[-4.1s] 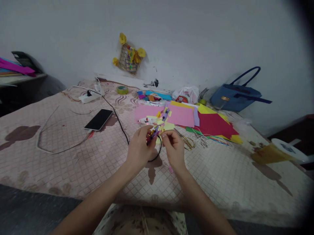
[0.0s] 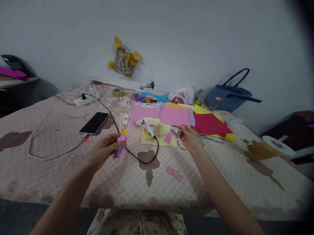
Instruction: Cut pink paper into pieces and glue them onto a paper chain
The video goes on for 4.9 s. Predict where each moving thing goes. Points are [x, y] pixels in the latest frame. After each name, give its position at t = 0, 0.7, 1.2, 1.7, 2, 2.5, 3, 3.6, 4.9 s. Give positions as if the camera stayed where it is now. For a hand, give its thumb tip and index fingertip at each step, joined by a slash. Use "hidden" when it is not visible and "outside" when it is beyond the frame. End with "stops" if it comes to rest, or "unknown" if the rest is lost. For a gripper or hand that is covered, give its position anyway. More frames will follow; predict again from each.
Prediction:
multicolored paper flower chain: [122, 138] [125, 146] [130, 149] [132, 149] [133, 150] [136, 153] [134, 157] [136, 157] [123, 157]
small pink paper cutout: [174, 173] [174, 173] [174, 173] [174, 173] [174, 173] [174, 173] [174, 173] [166, 165] [161, 159]
left hand: [124, 142]/[124, 137] [125, 149]/[126, 143] [130, 152]/[131, 147] [132, 154]/[133, 148] [131, 155]/[133, 149] [135, 159]/[136, 153] [133, 161]/[134, 157] [132, 163]/[133, 161] [153, 154]/[155, 155]
right hand: [181, 126]/[181, 128] [164, 119]/[162, 122] [165, 125]/[163, 126] [165, 126]/[164, 125] [167, 129]/[161, 120] [163, 128]/[161, 130] [161, 143]/[159, 142] [166, 166]/[165, 166] [160, 151]/[159, 156]

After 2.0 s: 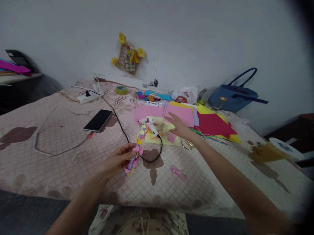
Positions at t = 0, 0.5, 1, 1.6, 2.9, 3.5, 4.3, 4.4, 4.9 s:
multicolored paper flower chain: [137, 148] [141, 151] [138, 155] [141, 155] [128, 155] stops
small pink paper cutout: [178, 173] [178, 173] [178, 173] [170, 164] [168, 158] [167, 162] [182, 162] [172, 164] hidden
left hand: [136, 153]/[137, 148] [140, 157]/[141, 151] [138, 160]/[139, 155] [136, 161]/[137, 159] [159, 152]/[160, 154] [160, 154]/[159, 159] [140, 131]/[138, 136] [143, 132]/[141, 137] [139, 130]/[137, 134]
right hand: [170, 128]/[165, 118] [168, 127]/[165, 129] [166, 142]/[163, 141] [169, 165]/[169, 165] [166, 150]/[164, 155] [167, 151]/[166, 154] [183, 155]/[181, 157] [172, 158]/[168, 157] [143, 140]/[141, 144]

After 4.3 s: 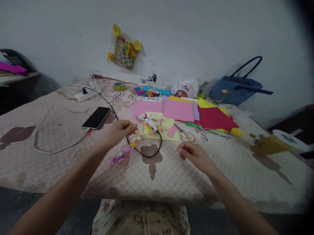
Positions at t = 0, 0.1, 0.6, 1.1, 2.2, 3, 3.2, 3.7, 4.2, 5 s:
multicolored paper flower chain: [127, 151] [127, 151] [127, 151] [128, 152] [134, 150] [134, 149] [130, 146] [107, 138] [119, 155] [124, 151]
small pink paper cutout: [181, 157] [170, 159] hidden hidden [169, 160] stops
left hand: [137, 127]/[136, 132] [140, 128]/[139, 133] [136, 126]/[135, 130] [143, 129]/[141, 139] [130, 142]/[127, 135] [133, 137]/[128, 125] [130, 134]/[126, 124] [105, 128]/[106, 123] [129, 141]/[131, 138] [134, 143]/[135, 133]
right hand: [182, 149]/[180, 152] [171, 153]/[167, 153] [140, 136]/[139, 140] [142, 131]/[138, 129] [152, 127]/[153, 132] [161, 125]/[161, 129] [175, 117]/[175, 121] [183, 106]/[181, 111] [172, 120]/[172, 118] [166, 151]/[166, 151]

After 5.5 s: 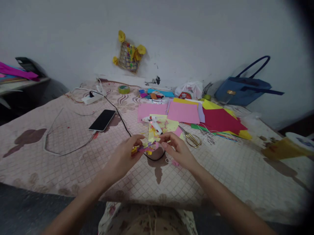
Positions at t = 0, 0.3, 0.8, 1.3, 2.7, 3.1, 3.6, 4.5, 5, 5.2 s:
multicolored paper flower chain: [142, 149] [146, 149] [144, 154] [135, 161] [144, 156] [142, 160] [136, 158] [129, 158] [129, 155] [128, 152]
white hot glue gun: [154, 123] [154, 123] [154, 123] [154, 123] [154, 123] [154, 123] [154, 123] [153, 122] [154, 115] [158, 120]
small pink paper cutout: [176, 163] [176, 163] [176, 163] [176, 163] [176, 163] [176, 163] [172, 160] [152, 150] stops
left hand: [143, 150]/[145, 139] [145, 154]/[148, 141] [151, 153]/[151, 144] [146, 145]/[148, 144] [151, 146]/[153, 144] [150, 149]/[150, 144] [143, 144]/[144, 140] [137, 139]/[140, 138] [134, 137]/[135, 137] [131, 134]/[133, 134]
right hand: [162, 145]/[159, 140] [154, 148]/[153, 141] [154, 149]/[152, 138] [165, 142]/[161, 140] [156, 145]/[153, 141] [164, 143]/[160, 138] [171, 159]/[171, 162] [157, 127]/[159, 124] [154, 122]/[155, 124] [158, 128]/[157, 128]

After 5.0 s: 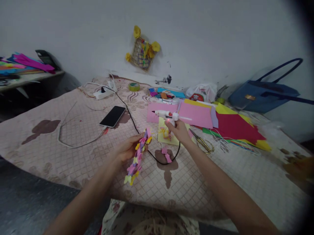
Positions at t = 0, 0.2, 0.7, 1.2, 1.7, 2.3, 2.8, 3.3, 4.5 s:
multicolored paper flower chain: [139, 155] [139, 152] [144, 146] [146, 147] [146, 147] [137, 147] [140, 152] [144, 153] [151, 154]
white hot glue gun: [168, 116] [175, 122] [171, 141] [167, 139] [168, 137] [167, 115] [159, 117] stops
small pink paper cutout: [166, 154] [166, 154] [166, 154] [166, 154] [166, 154] [166, 154] [166, 154] hidden [155, 141]
left hand: [145, 137]/[147, 137] [143, 134]/[144, 134] [144, 130]/[146, 129] [146, 130]/[145, 130] [147, 130]/[145, 130] [136, 131]/[135, 129] [138, 135]/[139, 133] [144, 136]/[143, 136] [151, 138]/[147, 135]
right hand: [166, 123]/[167, 125] [172, 130]/[169, 130] [169, 146]/[172, 147] [167, 144]/[170, 146] [167, 144]/[172, 146] [165, 122]/[166, 124] [166, 131]/[166, 131] [160, 139]/[161, 141] [160, 139]/[154, 137]

